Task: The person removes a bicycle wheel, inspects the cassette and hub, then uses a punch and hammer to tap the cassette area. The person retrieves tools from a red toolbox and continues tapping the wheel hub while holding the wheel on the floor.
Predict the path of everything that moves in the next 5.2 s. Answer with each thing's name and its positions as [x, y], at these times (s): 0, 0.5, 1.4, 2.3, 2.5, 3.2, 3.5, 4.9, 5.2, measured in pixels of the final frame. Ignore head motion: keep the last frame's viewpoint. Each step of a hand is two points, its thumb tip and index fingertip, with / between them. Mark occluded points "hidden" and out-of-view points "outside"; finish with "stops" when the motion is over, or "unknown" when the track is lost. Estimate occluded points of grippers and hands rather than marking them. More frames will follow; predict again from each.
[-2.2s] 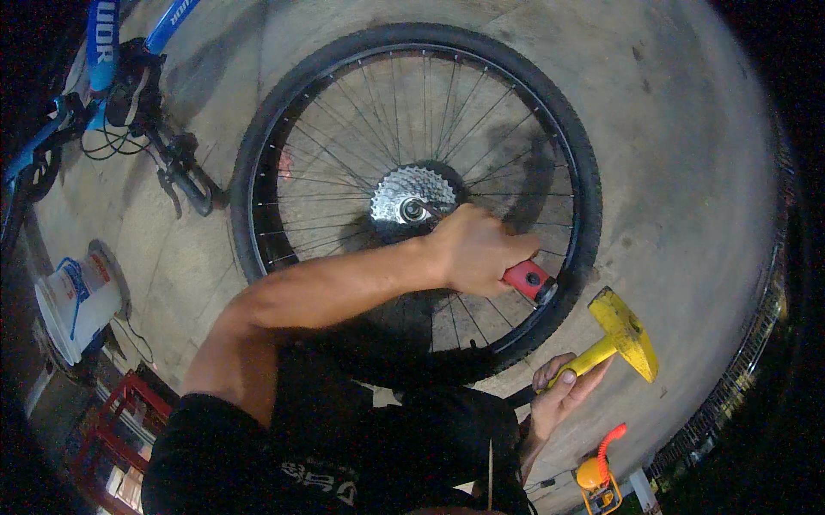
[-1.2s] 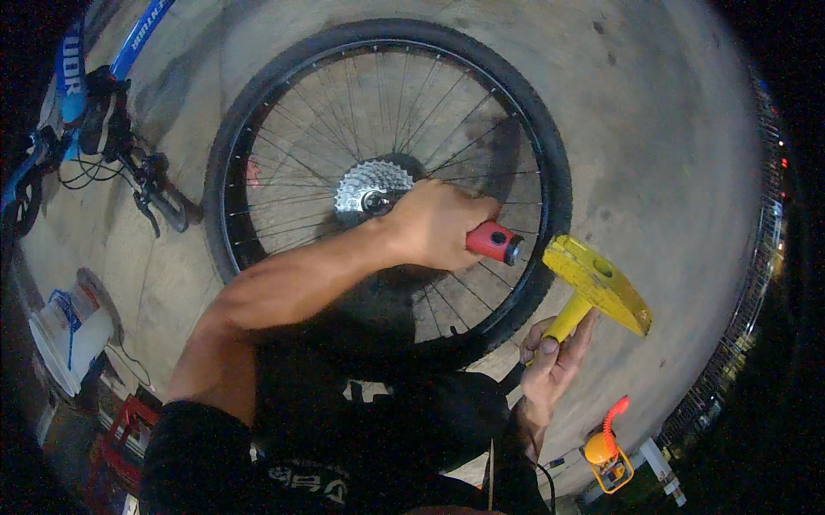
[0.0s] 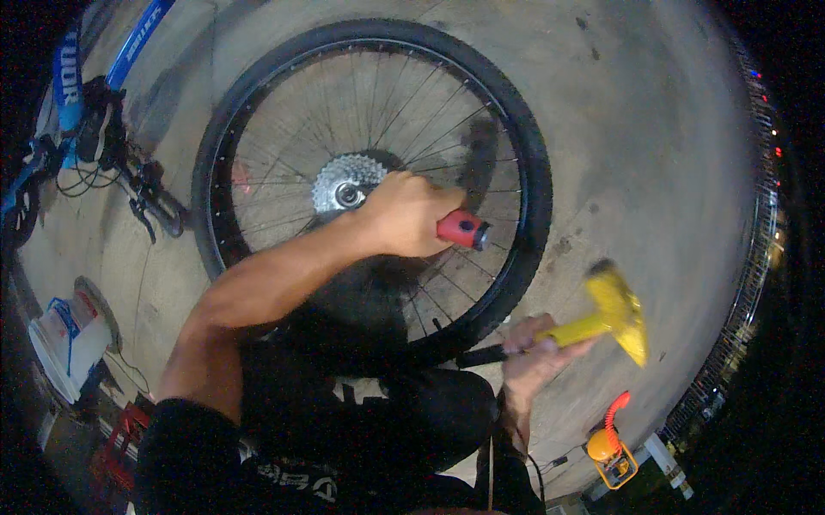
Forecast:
bicycle wheel with silver cassette: [361, 193] [361, 193] [361, 193] [360, 203] [360, 202] [344, 176] [338, 173] [374, 202] [376, 203]
red-handled screwdriver: [437, 223] [447, 214] [386, 325] [344, 328] [345, 326] [338, 312] [296, 288] [194, 262] [193, 277]
yellow hammer: [572, 332] [572, 343] [538, 327] hidden hidden [536, 263] stops
left hand: [446, 234]/[444, 212] [455, 231]/[454, 208] [388, 339]/[400, 308] [350, 346]/[356, 320] [350, 345]/[356, 317] [341, 329]/[352, 300] [305, 301]/[311, 271] [213, 249]/[201, 242] [203, 257]/[204, 266]
right hand: [530, 331]/[575, 300] [559, 348]/[596, 330] [536, 316]/[549, 309] [531, 300]/[542, 292] [532, 301]/[542, 293] [574, 282]/[560, 261] [567, 275]/[563, 255] [361, 222]/[370, 168] [355, 219]/[350, 171]

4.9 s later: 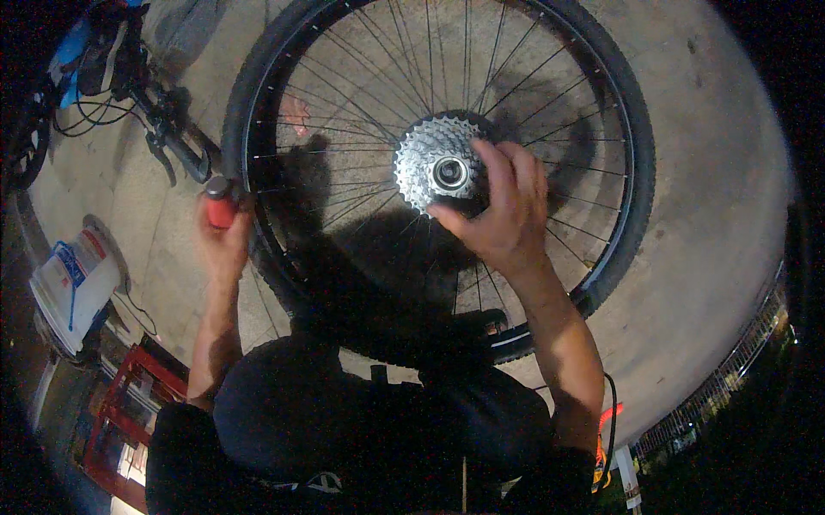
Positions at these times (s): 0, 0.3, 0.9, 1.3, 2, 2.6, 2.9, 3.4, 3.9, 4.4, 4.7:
bicycle wheel with silver cassette: [442, 165] [438, 166] [438, 166] [438, 166] [438, 166] [437, 165] [435, 166] [435, 163] [437, 178] [426, 181] [434, 168]
red-handled screwdriver: [222, 219] [218, 231] [222, 223] [222, 222] [222, 222] [222, 221] [221, 225] [230, 247] [248, 274] [476, 317] [527, 278]
left hand: [248, 205]/[233, 194] [233, 208]/[232, 218] [238, 203]/[236, 215] [240, 202]/[235, 212] [239, 203]/[236, 212] [239, 202]/[235, 210] [235, 206]/[233, 215] [234, 234]/[232, 229] [275, 285]/[257, 243] [451, 329]/[475, 291] [243, 188]/[214, 166]
right hand: [451, 206]/[482, 145] [442, 199]/[453, 141] [442, 199]/[454, 146] [442, 198]/[465, 147] [450, 197]/[450, 144] [448, 195]/[463, 140] [446, 197]/[466, 143] [451, 188]/[471, 140] [453, 191]/[479, 138] [474, 345]/[500, 292] [543, 352]/[558, 321]

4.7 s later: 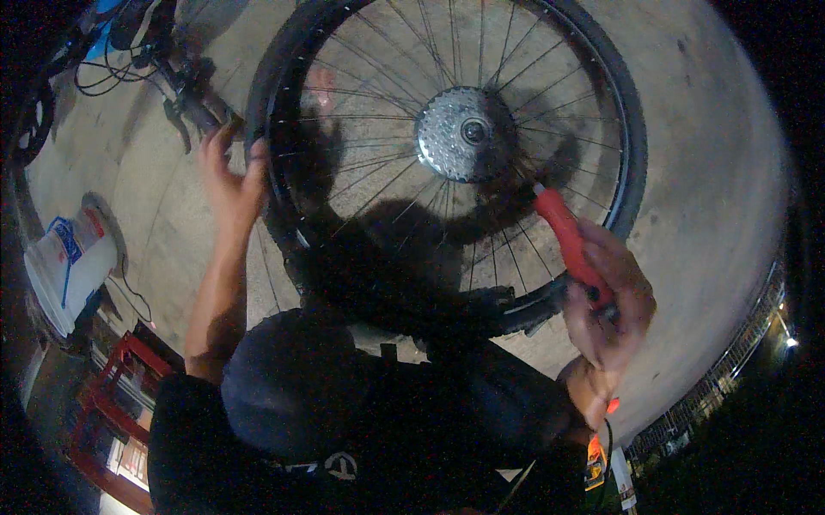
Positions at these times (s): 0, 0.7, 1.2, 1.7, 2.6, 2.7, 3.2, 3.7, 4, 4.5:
bicycle wheel with silver cassette: [458, 136] [456, 129] [454, 131] [452, 133] [450, 132] [447, 134] [439, 138] [433, 135] [435, 130] [467, 135]
red-handled screwdriver: [556, 215] [489, 205] [477, 214] [476, 212] [490, 203] [488, 207] [482, 204] [483, 201] [480, 205] [489, 223]
left hand: [272, 145]/[244, 123] [267, 173]/[258, 172] [271, 177]/[263, 179] [283, 188]/[258, 177] [286, 184]/[263, 175] [285, 185]/[261, 176] [278, 189]/[256, 180] [279, 190]/[258, 179] [275, 186]/[239, 162] [473, 237]/[523, 197]
right hand: [574, 289]/[588, 250] [473, 268]/[471, 240] [438, 277]/[483, 198] [455, 249]/[468, 208] [478, 243]/[495, 200] [477, 249]/[495, 203] [470, 252]/[497, 196] [468, 246]/[498, 191] [463, 245]/[494, 194] [503, 233]/[504, 204]

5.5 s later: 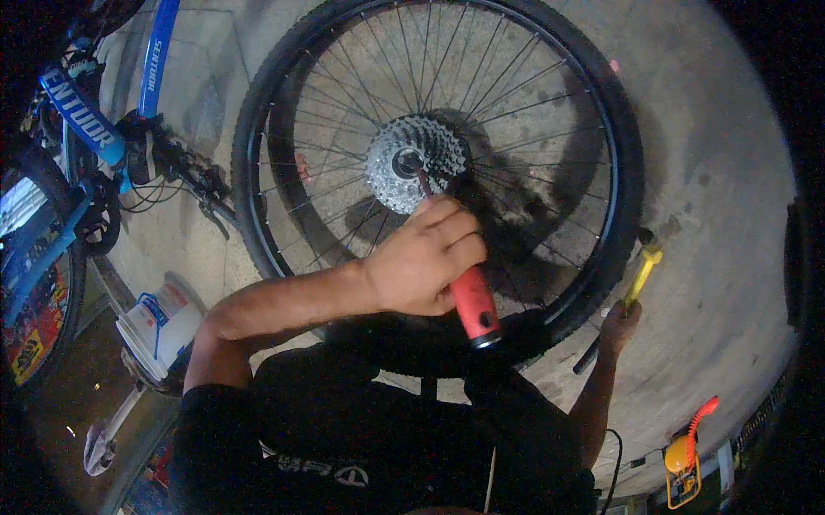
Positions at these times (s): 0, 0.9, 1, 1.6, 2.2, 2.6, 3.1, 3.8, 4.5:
red-handled screwdriver: [455, 257] [438, 257] [437, 256] [440, 261] [439, 255] [436, 257] [441, 256] [449, 254] [447, 252]
yellow hammer: [628, 299] [548, 353] [542, 360] [510, 383] [521, 379] [505, 391] [509, 397] [515, 375] [544, 391]
left hand: [458, 284]/[476, 255] [448, 277]/[438, 259] [447, 276]/[437, 258] [448, 273]/[441, 255] [456, 267]/[445, 249] [457, 265]/[445, 250] [454, 267]/[446, 251] [463, 261]/[452, 248] [460, 256]/[452, 243]
right hand: [622, 300]/[632, 297] [547, 350]/[542, 338] [537, 359]/[537, 343] [522, 365]/[520, 357] [515, 391]/[525, 365] [513, 379]/[520, 363] [517, 374]/[517, 361] [534, 356]/[536, 349] [538, 374]/[541, 367]

